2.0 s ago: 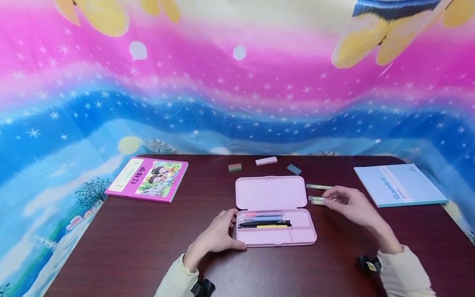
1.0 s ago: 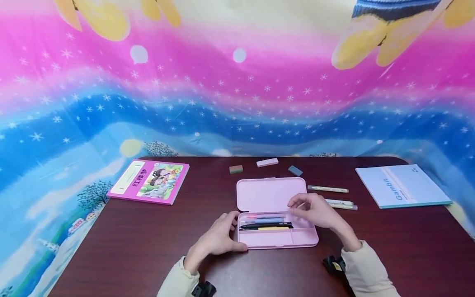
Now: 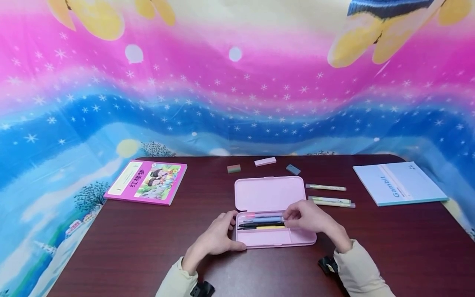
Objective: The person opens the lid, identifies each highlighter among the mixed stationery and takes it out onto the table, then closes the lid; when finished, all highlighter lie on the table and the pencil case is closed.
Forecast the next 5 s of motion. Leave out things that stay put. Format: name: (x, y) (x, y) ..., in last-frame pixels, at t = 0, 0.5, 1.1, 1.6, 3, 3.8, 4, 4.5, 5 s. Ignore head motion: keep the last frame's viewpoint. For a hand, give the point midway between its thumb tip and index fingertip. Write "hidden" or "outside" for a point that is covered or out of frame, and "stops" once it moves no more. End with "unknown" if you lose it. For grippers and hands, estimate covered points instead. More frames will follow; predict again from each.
black pen: (264, 224) (264, 223) (265, 222) (266, 219) (308, 197) (334, 206) (337, 206) (339, 207) (336, 210)
right hand: (281, 222) (281, 223) (281, 220) (283, 213) (327, 184) (358, 193) (358, 194) (360, 197) (356, 205)

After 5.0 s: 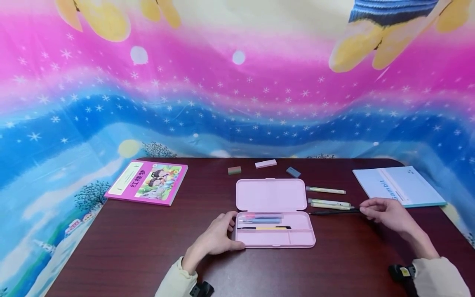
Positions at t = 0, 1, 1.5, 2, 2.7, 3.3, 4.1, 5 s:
right hand: (356, 208) (355, 212) (347, 192) (315, 193) (283, 202) (278, 216) (279, 226) (281, 230)

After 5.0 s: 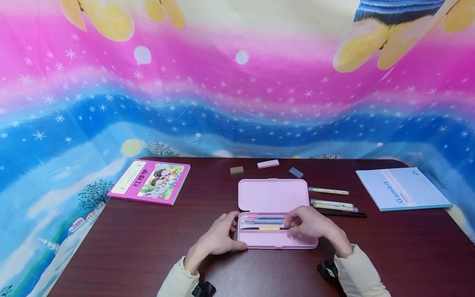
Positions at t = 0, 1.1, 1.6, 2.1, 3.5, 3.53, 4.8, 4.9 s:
yellow and black pen: (267, 229) (270, 220) (280, 197) (308, 195) (341, 217) (341, 218) (343, 222) (343, 222)
right hand: (283, 231) (285, 213) (301, 192) (331, 191) (362, 218) (362, 218) (351, 198) (346, 194)

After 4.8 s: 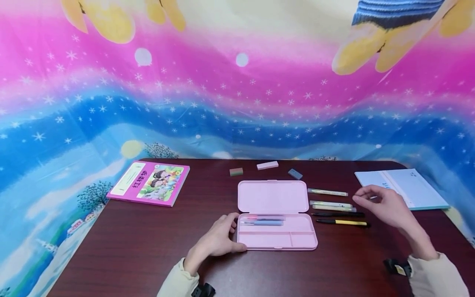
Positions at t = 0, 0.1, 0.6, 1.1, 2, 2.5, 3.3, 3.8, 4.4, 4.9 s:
blue translucent pen: (263, 223) (263, 223) (263, 223) (263, 223) (263, 223) (264, 227) (265, 225) (266, 217) (281, 205) (294, 200)
right hand: (350, 199) (345, 195) (305, 198) (282, 203) (273, 220) (275, 226) (277, 224) (276, 211) (292, 199) (308, 196)

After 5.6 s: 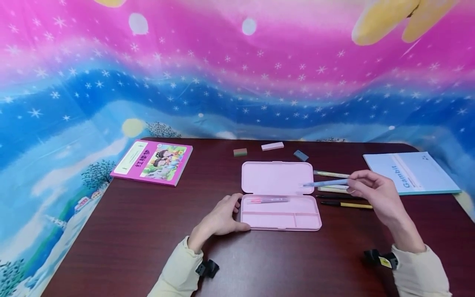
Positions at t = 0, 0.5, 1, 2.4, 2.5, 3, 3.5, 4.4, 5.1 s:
blue translucent pen: (327, 183) (345, 198) (352, 208) (356, 217) stops
right hand: (343, 180) (365, 193) (371, 203) (359, 183) (346, 183) (299, 193) (283, 199) (282, 208) (285, 192)

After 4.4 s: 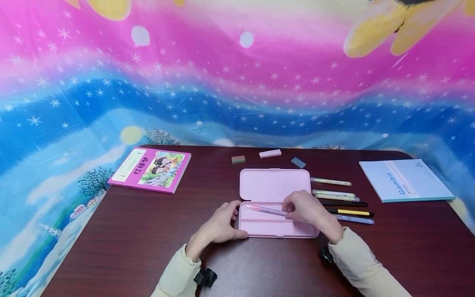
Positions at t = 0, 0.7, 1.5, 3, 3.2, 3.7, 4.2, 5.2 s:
pink translucent pen: (268, 210) (270, 202) (304, 188) (350, 222) stops
right hand: (280, 214) (282, 198) (321, 183) (369, 223) (369, 225) (368, 225) (373, 201) (305, 179)

